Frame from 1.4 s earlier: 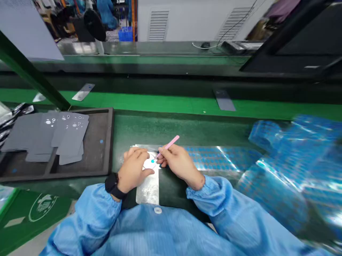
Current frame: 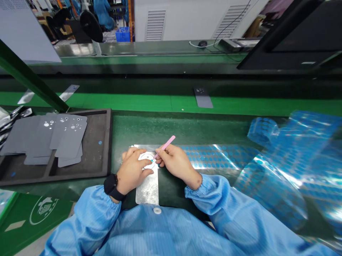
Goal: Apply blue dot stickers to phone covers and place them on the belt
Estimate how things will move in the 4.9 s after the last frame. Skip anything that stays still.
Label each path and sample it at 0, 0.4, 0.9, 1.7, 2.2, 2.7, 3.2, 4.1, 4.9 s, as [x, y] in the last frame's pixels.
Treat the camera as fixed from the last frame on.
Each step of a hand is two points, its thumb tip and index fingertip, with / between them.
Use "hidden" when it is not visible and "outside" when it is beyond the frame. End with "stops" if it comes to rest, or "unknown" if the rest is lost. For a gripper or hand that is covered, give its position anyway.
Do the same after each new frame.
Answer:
pink tweezers: [165, 146] [156, 168] [151, 166] [176, 84] [182, 90] [191, 142] [171, 150] [169, 139] [160, 146]
gray phone cover with silver inside: [148, 179] [148, 179] [148, 179] [120, 95] stops
gray phone cover with silver inside: [203, 97] [203, 97] [203, 97] [182, 97] [162, 101] [135, 188] [143, 181] stops
blue dot sticker: hidden hidden hidden hidden hidden hidden hidden [159, 154] [148, 164]
left hand: [152, 172]/[151, 166] [151, 172]/[151, 162] [151, 171]/[149, 159] [137, 152]/[136, 146] [131, 145]/[127, 141] [130, 165]/[127, 151] [141, 170]/[143, 154] [143, 174]/[148, 160] [144, 174]/[145, 164]
right hand: [155, 150]/[156, 156] [160, 164]/[153, 165] [155, 168]/[152, 167] [165, 92]/[174, 90] [172, 101]/[166, 103] [179, 142]/[173, 145] [159, 155]/[162, 157] [157, 143]/[161, 146] [149, 151]/[152, 156]

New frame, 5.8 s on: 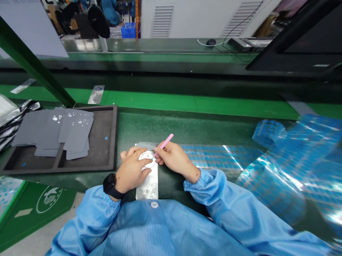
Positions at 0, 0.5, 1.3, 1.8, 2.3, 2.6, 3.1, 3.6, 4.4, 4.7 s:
pink tweezers: [164, 145] [154, 167] [156, 125] [173, 106] [200, 132] [182, 131] [180, 132] [180, 132] [183, 131] [184, 128]
gray phone cover with silver inside: [148, 176] [148, 176] [148, 158] [147, 84] stops
gray phone cover with silver inside: [79, 131] [79, 131] [79, 131] [78, 134] [125, 148] [143, 166] [145, 172] stops
blue dot sticker: [151, 160] [152, 152] [153, 139] hidden hidden hidden hidden hidden hidden hidden
left hand: [148, 169]/[153, 163] [148, 169]/[150, 160] [138, 163]/[135, 154] [83, 137]/[69, 131] [119, 158]/[127, 151] [147, 178]/[155, 162] [163, 154]/[164, 150] stops
right hand: [153, 149]/[156, 153] [157, 165]/[152, 164] [150, 131]/[151, 132] [164, 117]/[166, 115] [190, 129]/[184, 138] [171, 135]/[173, 137] [171, 134]/[172, 137] [170, 135]/[172, 137] [174, 130]/[175, 136] [175, 127]/[177, 134]

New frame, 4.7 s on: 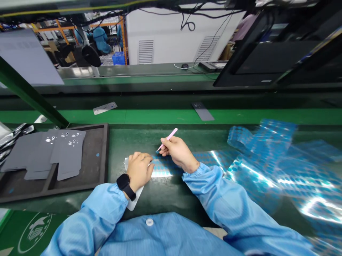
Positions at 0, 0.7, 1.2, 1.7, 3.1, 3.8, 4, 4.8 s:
pink tweezers: [167, 139] [159, 156] [153, 157] [152, 156] [165, 147] [164, 145] [165, 145] [159, 154]
blue dot sticker: [154, 154] [141, 168] [143, 177] [143, 177] hidden hidden hidden hidden
blue dot sticker: hidden hidden hidden hidden hidden [154, 158] [153, 157] [143, 169]
left hand: [153, 164]/[154, 162] [145, 169]/[134, 164] [143, 179]/[139, 167] [143, 181]/[137, 167] [144, 177]/[149, 168] [144, 177]/[148, 169] [144, 177]/[148, 168] [147, 174]/[141, 161]
right hand: [160, 139]/[162, 146] [148, 155]/[150, 161] [142, 163]/[146, 168] [141, 162]/[146, 166] [155, 149]/[159, 151] [155, 148]/[158, 151] [156, 146]/[159, 150] [148, 154]/[152, 159]

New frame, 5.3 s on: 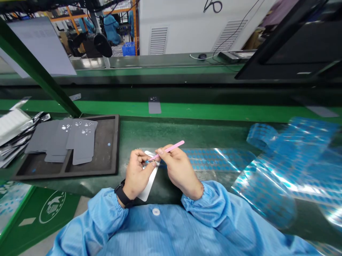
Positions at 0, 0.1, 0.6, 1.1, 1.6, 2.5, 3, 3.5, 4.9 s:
pink tweezers: [168, 149] [168, 150] [174, 148] [171, 151] [170, 152] [170, 150] [151, 92] hidden [199, 140]
gray phone cover with silver inside: [154, 105] [154, 105] [154, 105] [154, 105] [154, 105] [154, 105] [154, 105] [117, 99] [136, 165]
blue dot sticker: [147, 162] [147, 162] [155, 160] [155, 162] [153, 162] [148, 162] hidden hidden hidden
left hand: [155, 162]/[144, 156] [155, 162]/[144, 156] [140, 164]/[140, 160] [154, 179]/[149, 171] [156, 180]/[150, 171] [151, 166]/[151, 160] [121, 139]/[121, 140] [90, 102]/[95, 103] [133, 155]/[129, 138]
right hand: [157, 149]/[158, 154] [156, 150]/[158, 155] [162, 146]/[165, 153] [158, 151]/[161, 158] [157, 152]/[159, 160] [155, 150]/[159, 158] [145, 100]/[142, 103] [115, 109]/[117, 101] [189, 134]/[187, 142]

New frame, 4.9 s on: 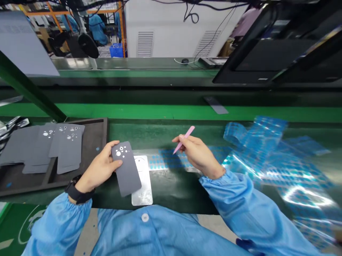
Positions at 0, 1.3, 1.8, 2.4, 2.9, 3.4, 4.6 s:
pink tweezers: [184, 140] [170, 144] [165, 144] [164, 144] [156, 150] [156, 150] [162, 147]
gray phone cover with silver inside: [126, 169] [74, 149] stops
blue dot sticker: hidden hidden hidden [154, 158] [145, 165] [145, 165] hidden
left hand: [122, 159]/[118, 141] [99, 148]/[97, 142] [133, 176]/[135, 166] [139, 176]/[138, 162] [143, 177]/[141, 164] [143, 178]/[141, 166] [141, 177]/[146, 168]
right hand: [175, 135]/[173, 142] [159, 146]/[163, 149] [157, 146]/[158, 149] [155, 145]/[159, 150] [147, 152]/[149, 158] [148, 153]/[150, 158] [152, 147]/[155, 151]

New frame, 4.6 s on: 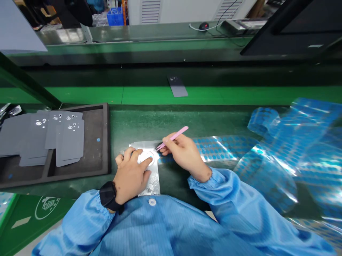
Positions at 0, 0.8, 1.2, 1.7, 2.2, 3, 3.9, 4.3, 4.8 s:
pink tweezers: [173, 138] [138, 110] [161, 79] [165, 106] [170, 144] [170, 139] [168, 138] [162, 141] [162, 142]
gray phone cover with silver inside: [149, 173] [138, 141] [118, 96] stops
gray phone cover with silver inside: [177, 86] [177, 86] [172, 73] [156, 122] [135, 185] [145, 177] stops
blue dot sticker: hidden hidden hidden hidden hidden [160, 153] [154, 156] [149, 159] [149, 158]
left hand: [147, 170]/[152, 160] [136, 160]/[134, 153] unknown
right hand: [160, 139]/[163, 143] [135, 122]/[135, 116] [159, 89]/[159, 85] unknown

